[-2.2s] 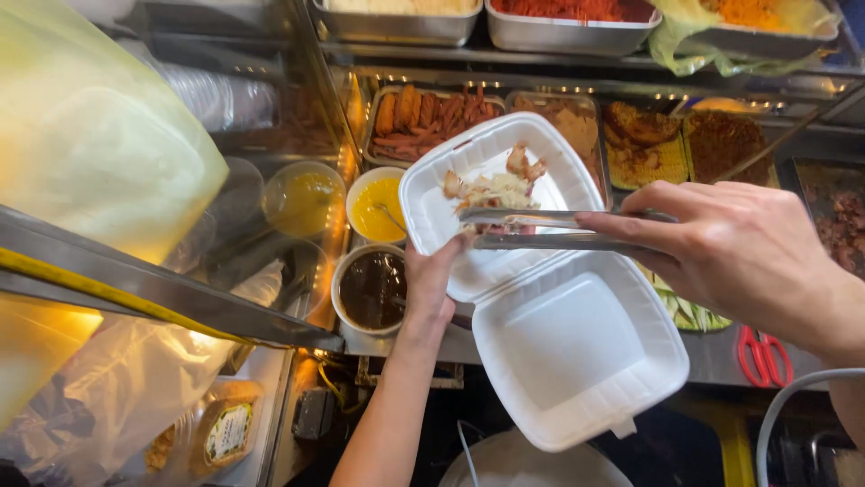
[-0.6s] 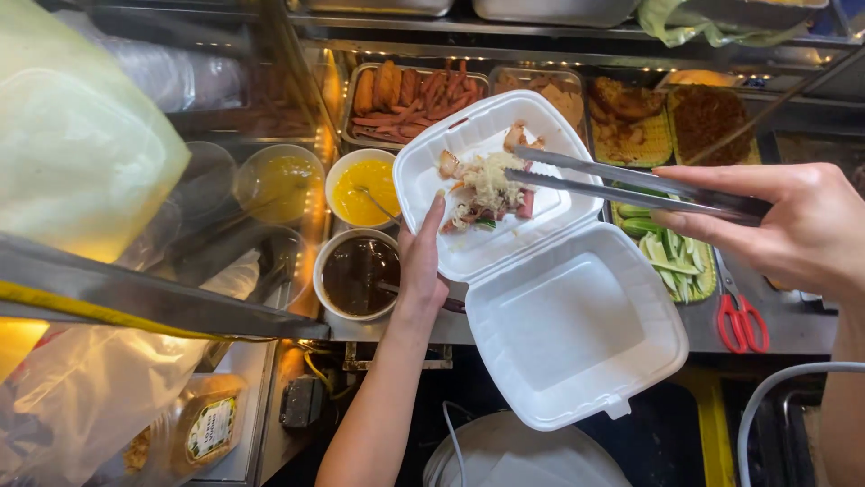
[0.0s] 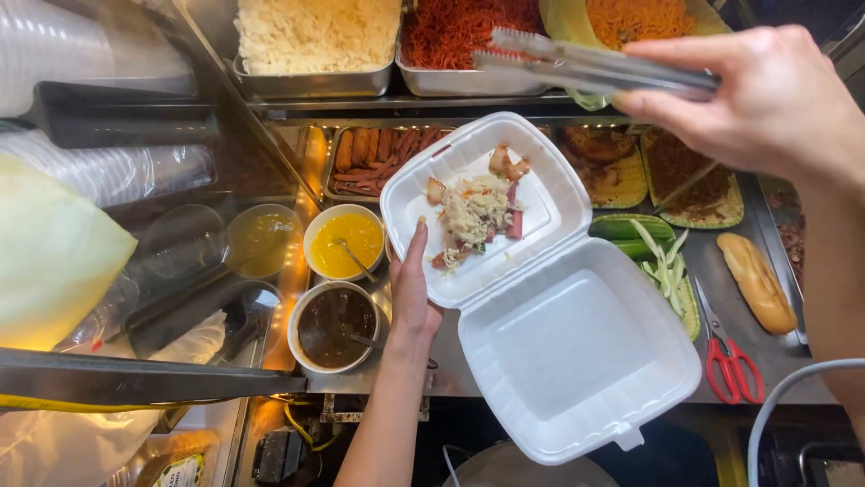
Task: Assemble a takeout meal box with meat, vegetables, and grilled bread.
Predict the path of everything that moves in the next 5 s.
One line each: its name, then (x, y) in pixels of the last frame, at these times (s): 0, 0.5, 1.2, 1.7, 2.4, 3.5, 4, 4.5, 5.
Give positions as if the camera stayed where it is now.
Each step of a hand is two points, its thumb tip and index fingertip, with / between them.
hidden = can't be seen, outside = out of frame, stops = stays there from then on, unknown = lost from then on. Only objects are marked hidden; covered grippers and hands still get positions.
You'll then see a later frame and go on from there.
white foam clamshell takeout box: (527, 277) (545, 260) (574, 322) (606, 325) (659, 322) (627, 281) (630, 262) (636, 286) (629, 274)
metal tongs: (595, 65) (594, 1) (649, 283) (702, 281) (713, 285) (742, 8) (747, 37) (727, 245) (800, 128)
pinch of pale meat floss: (476, 210) (489, 195) (522, 264) (548, 267) hidden hidden hidden hidden hidden
pinch of red shredded jerky: hidden outside (539, 243) (577, 247) (592, 258) (572, 213) (582, 201) (586, 221) (583, 209)
pinch of orange shredded floss: hidden hidden hidden hidden hidden outside (661, 8) (625, 202) (608, 192)
left hand: (423, 226)/(433, 208) (437, 211)/(445, 197) (494, 251)/(499, 231) (519, 260)/(520, 240) (550, 265)/(551, 247) (526, 223)/(534, 213) (534, 206)/(544, 199) (542, 220)/(556, 213) (533, 210)/(550, 201)
right hand: (629, 115)/(640, 63) (624, 31)/outside (689, 329)/(690, 286) (753, 325)/(745, 280) (766, 328)/(745, 275) (766, 36)/(777, 19) (781, 68)/(789, 36) (773, 285)/(773, 245) (827, 176)/(840, 135)

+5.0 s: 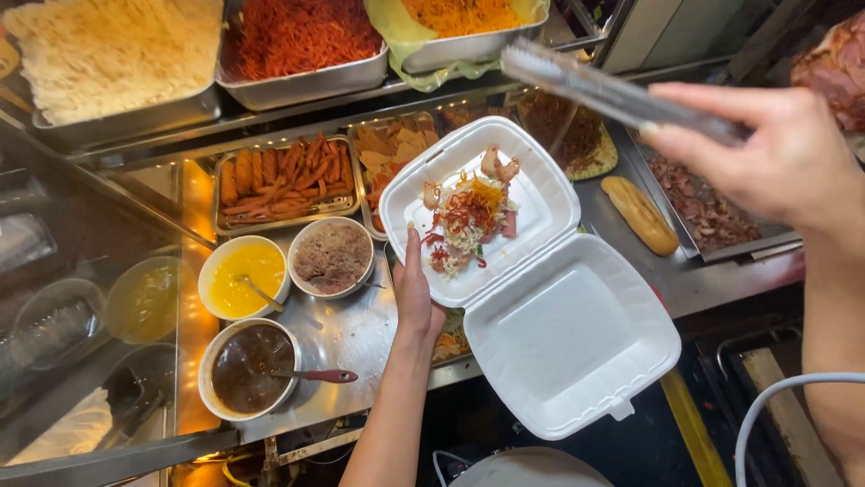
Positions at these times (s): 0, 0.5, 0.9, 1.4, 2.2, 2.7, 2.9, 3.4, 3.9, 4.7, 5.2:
white foam clamshell takeout box: (522, 271) (525, 265) (537, 270) (522, 281) (581, 346) (574, 327) (571, 313) stops
metal tongs: (622, 99) outside (511, 5) (571, 179) (637, 321) (747, 250) (769, 238) hidden hidden hidden (769, 227)
clear plastic jar with label: outside outside outside outside outside outside outside outside outside outside (526, 405)
pinch of red shredded jerky: (466, 214) (460, 211) (474, 216) (461, 224) (528, 286) hidden hidden hidden hidden hidden hidden
pinch of orange shredded floss: (485, 192) (480, 191) (493, 194) (482, 204) (556, 268) hidden hidden hidden hidden hidden hidden
left hand: (415, 230)/(435, 213) (415, 233)/(427, 216) (427, 233)/(442, 215) (415, 247)/(431, 230) (478, 286)/(498, 274) (454, 291)/(464, 274) (459, 274)/(468, 271) (387, 373)/(385, 374) outside outside (543, 466)/(490, 415)
right hand: (654, 141)/(657, 98) outside (545, 24)/outside (622, 207)/(610, 167) (661, 365)/(668, 318) (749, 290)/(747, 265) (766, 270)/(772, 258) unknown

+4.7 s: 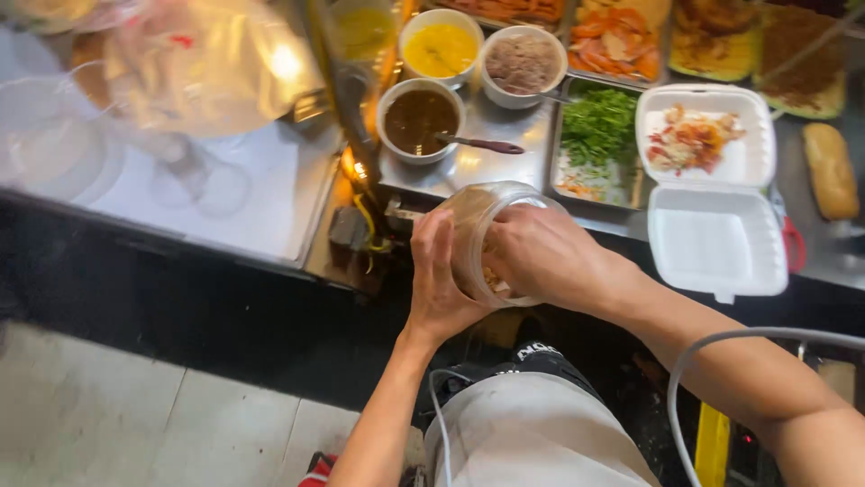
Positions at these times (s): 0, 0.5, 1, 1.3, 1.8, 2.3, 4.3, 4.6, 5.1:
clear plastic jar with label: (493, 243) (676, 201) (699, 141) (652, 158) (656, 174) (609, 191) (227, 192) stops
clear jar of orange crumbs: hidden hidden hidden hidden hidden hidden (655, 193) (705, 275) (644, 328)
pink jar lid: hidden hidden hidden hidden hidden hidden (775, 155) (817, 261) (744, 264)
small white plastic spoon: hidden hidden hidden hidden hidden hidden hidden (705, 306) (637, 347)
left hand: (511, 281)/(445, 216) (684, 242)/(712, 141) (728, 186)/(741, 81) (688, 194)/(676, 99) (673, 218)/(651, 121) (632, 231)/(585, 134) (621, 288)/(530, 184) (606, 257)/(633, 227) (591, 277)/(629, 268)
right hand: (492, 267)/(488, 249) (690, 201)/(681, 187) (804, 102)/(782, 86) (730, 127)/(724, 115) (749, 105)/(746, 95) (637, 178)/(626, 156) unknown

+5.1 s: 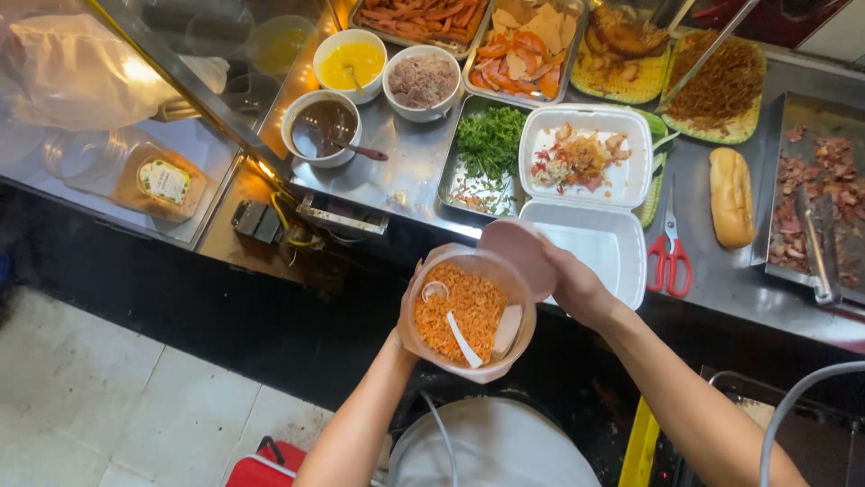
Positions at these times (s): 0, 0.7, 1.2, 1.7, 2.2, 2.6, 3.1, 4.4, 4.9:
clear jar of orange crumbs: (466, 314) (407, 272) (420, 264) (456, 203) (488, 167) (476, 176) (504, 204) (496, 192) (557, 192)
pink jar lid: (520, 254) (400, 215) (417, 213) (435, 163) (452, 140) (449, 159) (488, 156) (466, 169) (569, 161)
small white plastic spoon: (457, 331) (384, 266) (386, 273) (478, 212) (614, 141) (629, 147) (528, 216) (601, 155) (571, 208)
left hand: (418, 263)/(462, 259) (343, 243)/(378, 229) (368, 227)/(398, 226) (394, 186)/(420, 179) (431, 162)/(444, 156) (422, 171)/(437, 168) (454, 177)/(468, 173) (444, 182)/(455, 177) (483, 168)/(544, 170)
right hand: (544, 247)/(512, 237) (396, 296)/(406, 291) (412, 291)/(402, 281) (491, 206)/(486, 214) (628, 143)/(623, 148) (633, 160)/(636, 154) (538, 219)/(533, 216) (637, 158)/(625, 164) (612, 153)/(579, 141)

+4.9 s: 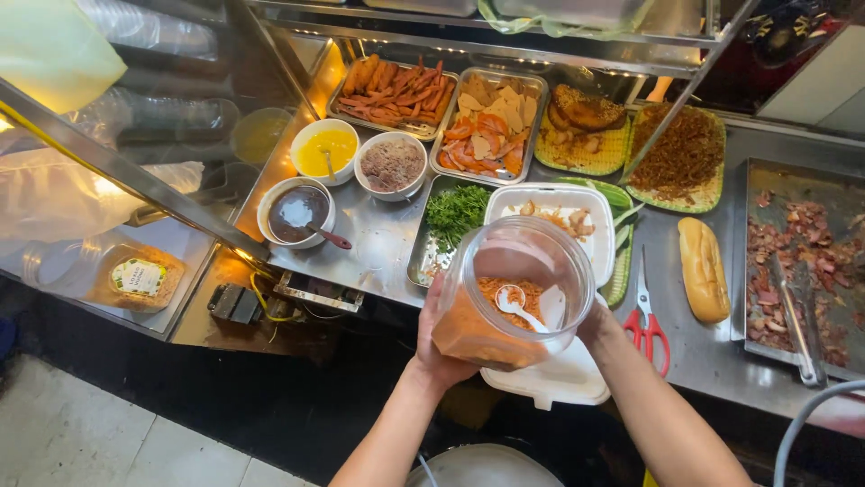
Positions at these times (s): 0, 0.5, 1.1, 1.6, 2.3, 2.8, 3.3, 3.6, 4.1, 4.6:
metal tongs: (797, 318) (797, 318) (797, 318) (797, 318) (797, 318) (797, 318) (787, 307) (804, 320) (855, 419) outside
clear jar of orange crumbs: (507, 295) (389, 270) (278, 62) hidden hidden hidden hidden hidden hidden hidden
pink jar lid: (520, 260) (426, 236) outside hidden hidden hidden hidden hidden hidden hidden
small white plastic spoon: (522, 311) (420, 215) (266, 70) hidden hidden hidden hidden hidden hidden hidden
left hand: (432, 274)/(495, 271) (337, 242)/(402, 250) (223, 121)/(240, 79) (228, 212)/(251, 211) (370, 227)/(387, 213) (562, 335)/(602, 354) (535, 371)/(564, 355) (530, 357)/(553, 341) (769, 461)/(783, 446) outside
right hand: (563, 251)/(536, 234) (420, 305)/(399, 206) (238, 116)/(348, 31) unknown

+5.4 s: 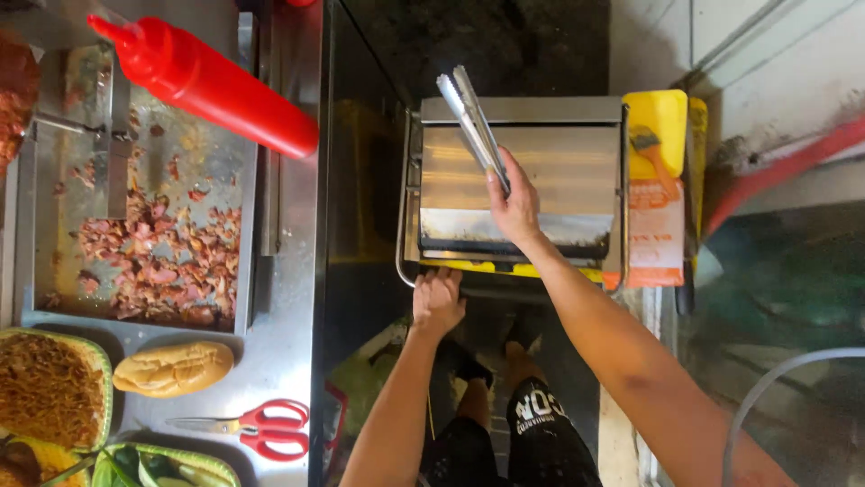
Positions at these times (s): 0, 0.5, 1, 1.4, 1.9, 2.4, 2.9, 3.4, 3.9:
metal tongs: (473, 129) (510, 189) (529, 352) (479, 244) (496, 267) (488, 245) (481, 228) (485, 241) (504, 402)
steel panini press lid: (518, 183) (515, 193) (502, 183) (525, 125) (533, 109) (533, 116) (529, 126) (526, 141) (491, 248)
grilled flattened bread: hidden hidden (461, 241) (460, 206) (453, 199) (452, 195) (445, 195) (450, 217) hidden
left hand: (464, 302)/(456, 279) (466, 309)/(457, 290) (442, 275)/(434, 259) (439, 133)/(426, 116) (429, 124)/(436, 96) (441, 133)/(434, 99) (438, 139)/(431, 96) (433, 154)/(430, 116) (430, 335)/(427, 315)
right hand: (491, 176)/(505, 149) (522, 236)/(531, 209) (555, 384)/(547, 360) (493, 274)/(500, 252) (503, 291)/(512, 272) (493, 273)/(503, 256) (489, 256)/(497, 241) (499, 270)/(508, 247) (538, 425)/(542, 394)

